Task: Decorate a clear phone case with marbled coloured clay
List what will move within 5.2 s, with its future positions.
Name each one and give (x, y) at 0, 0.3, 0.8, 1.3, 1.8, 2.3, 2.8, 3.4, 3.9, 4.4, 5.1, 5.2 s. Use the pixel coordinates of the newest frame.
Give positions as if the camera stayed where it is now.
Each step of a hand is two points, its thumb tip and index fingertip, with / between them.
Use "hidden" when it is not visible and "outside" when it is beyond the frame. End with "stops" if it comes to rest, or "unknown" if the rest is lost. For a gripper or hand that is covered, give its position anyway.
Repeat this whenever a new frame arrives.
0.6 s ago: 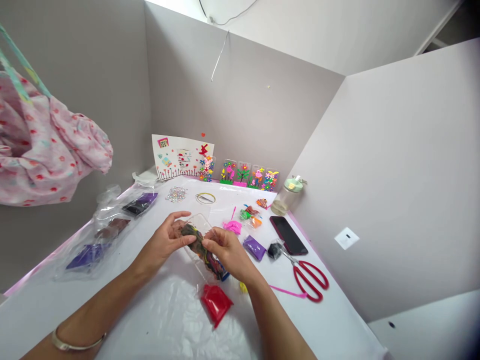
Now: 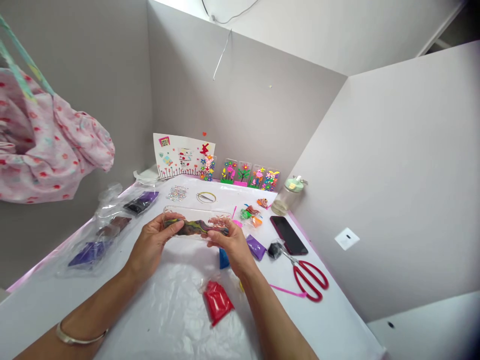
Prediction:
clear phone case with marbled clay: (197, 225) (200, 227) (209, 227) (204, 231) (200, 223) (201, 222) (200, 223) (209, 216) (209, 217) stops
left hand: (185, 220)/(182, 218) (192, 230)/(188, 208) (193, 228)/(191, 233) (196, 236)/(189, 238) (196, 232)/(196, 230) (196, 231)/(195, 236) (195, 232)/(193, 235) (200, 234)/(195, 229) (193, 228)/(189, 234) (197, 232)/(197, 233) stops
right hand: (210, 231)/(213, 221) (213, 230)/(218, 215) (199, 240)/(196, 241) (192, 251)/(189, 247) (197, 241)/(203, 239) (199, 237)/(203, 239) (197, 239)/(201, 240) (207, 231)/(210, 232) (204, 232)/(208, 234) (207, 231)/(212, 232) stops

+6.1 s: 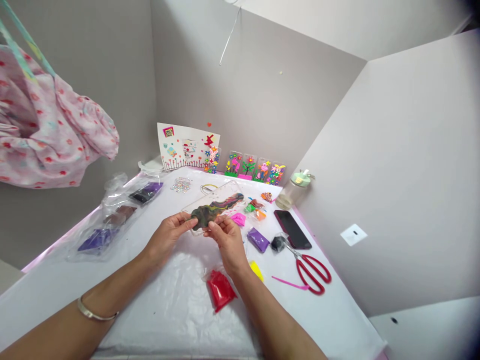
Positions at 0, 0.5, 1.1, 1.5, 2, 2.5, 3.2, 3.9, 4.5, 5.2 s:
left hand: (199, 219)/(197, 225) (197, 213)/(199, 223) (201, 220)/(201, 220) (197, 216)/(198, 221) (200, 223)/(202, 217) (192, 209)/(199, 219) (195, 215)/(203, 214) (191, 209)/(202, 217) (199, 221)/(202, 219) (190, 208)/(201, 216)

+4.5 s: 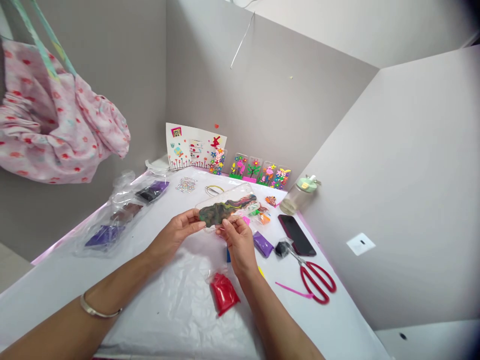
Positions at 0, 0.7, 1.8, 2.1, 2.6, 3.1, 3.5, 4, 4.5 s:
clear phone case with marbled clay: (226, 208) (222, 209) (219, 211) (216, 213) (216, 213) (214, 214) stops
left hand: (206, 222)/(209, 221) (197, 209)/(207, 218) (197, 210)/(207, 216) (205, 221)/(205, 220) (200, 213)/(205, 219) (205, 225)/(202, 221) (201, 217)/(199, 220) (201, 218)/(200, 216) (205, 223)/(201, 218)
right hand: (224, 220)/(226, 223) (220, 221)/(223, 224) (217, 223)/(221, 225) (212, 227)/(217, 229) (213, 226)/(219, 227) (210, 228)/(214, 230) (209, 229)/(213, 231) (209, 229)/(214, 232) (206, 232)/(211, 234)

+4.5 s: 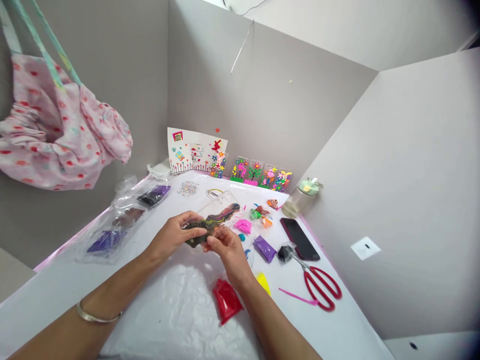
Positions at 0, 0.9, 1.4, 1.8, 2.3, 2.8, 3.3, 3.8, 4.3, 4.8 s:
left hand: (207, 228)/(204, 223) (207, 228)/(203, 223) (203, 221)/(202, 228) (206, 225)/(202, 225) (201, 219)/(200, 227) (201, 220)/(195, 228) (204, 223)/(201, 226) (197, 215)/(198, 225) (199, 217)/(197, 226) (195, 215)/(200, 221)
right hand: (208, 237)/(214, 239) (206, 239)/(212, 240) (205, 239)/(210, 241) (211, 234)/(216, 236) (211, 234)/(216, 236) (215, 231)/(220, 234) stops

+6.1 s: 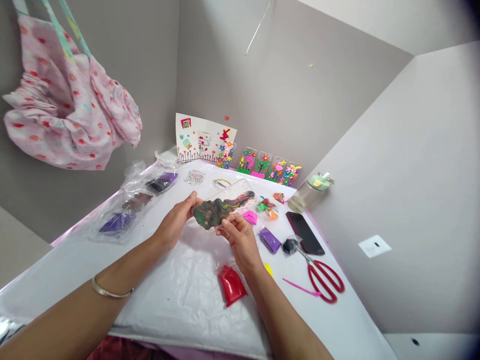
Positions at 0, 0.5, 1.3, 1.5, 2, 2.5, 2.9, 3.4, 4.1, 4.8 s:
left hand: (198, 193)/(210, 210) (207, 201)/(209, 212) (206, 200)/(215, 206) (208, 202)/(214, 205) (209, 205)/(210, 213) (207, 200)/(214, 210) (201, 196)/(213, 207) (208, 206)/(210, 210) (209, 204)/(212, 210) (217, 215)/(219, 219)

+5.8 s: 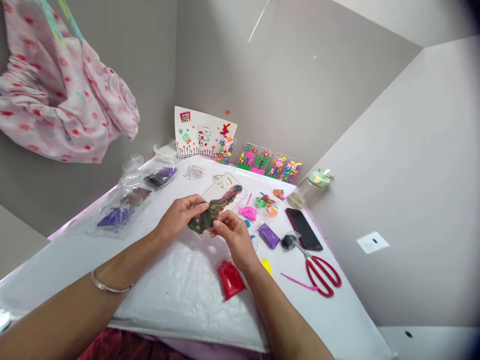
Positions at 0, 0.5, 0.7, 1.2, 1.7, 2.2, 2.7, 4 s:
left hand: (210, 204)/(206, 212) (210, 200)/(209, 212) (210, 205)/(205, 208) (207, 199)/(207, 209) (209, 203)/(206, 209) (201, 193)/(209, 204) (206, 196)/(207, 205) (206, 199)/(212, 201)

